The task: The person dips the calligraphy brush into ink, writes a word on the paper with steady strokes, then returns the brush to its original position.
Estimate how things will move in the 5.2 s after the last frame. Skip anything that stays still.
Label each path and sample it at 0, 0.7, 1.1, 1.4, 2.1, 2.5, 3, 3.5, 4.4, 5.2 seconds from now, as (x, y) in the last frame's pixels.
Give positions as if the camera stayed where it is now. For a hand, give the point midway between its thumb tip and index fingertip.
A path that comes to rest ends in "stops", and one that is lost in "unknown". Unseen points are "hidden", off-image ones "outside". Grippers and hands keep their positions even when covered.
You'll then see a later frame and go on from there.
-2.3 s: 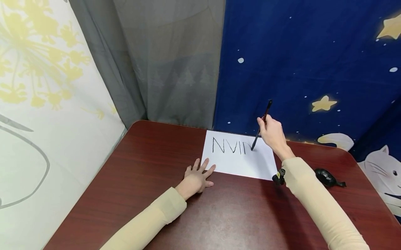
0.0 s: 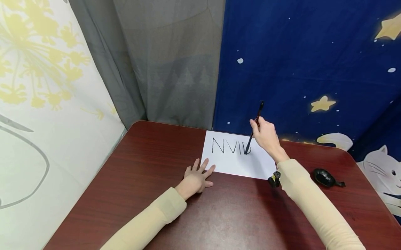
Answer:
dark calligraphy brush: (254, 127) (256, 126) (260, 121) (264, 118) (268, 119) (267, 120) (266, 123) stops
right hand: (249, 124) (252, 122) (255, 117) (259, 114) (263, 116) (262, 118) (261, 120) stops

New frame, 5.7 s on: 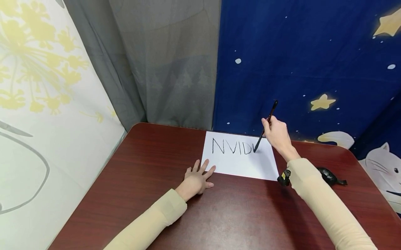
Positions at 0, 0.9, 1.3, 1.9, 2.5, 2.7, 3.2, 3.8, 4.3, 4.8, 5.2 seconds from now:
dark calligraphy brush: (266, 126) (265, 127) (270, 122) (274, 120) (273, 121) (272, 122) (272, 123) (272, 123) stops
right hand: (261, 123) (261, 123) (265, 117) (269, 116) (267, 119) (267, 120) stops

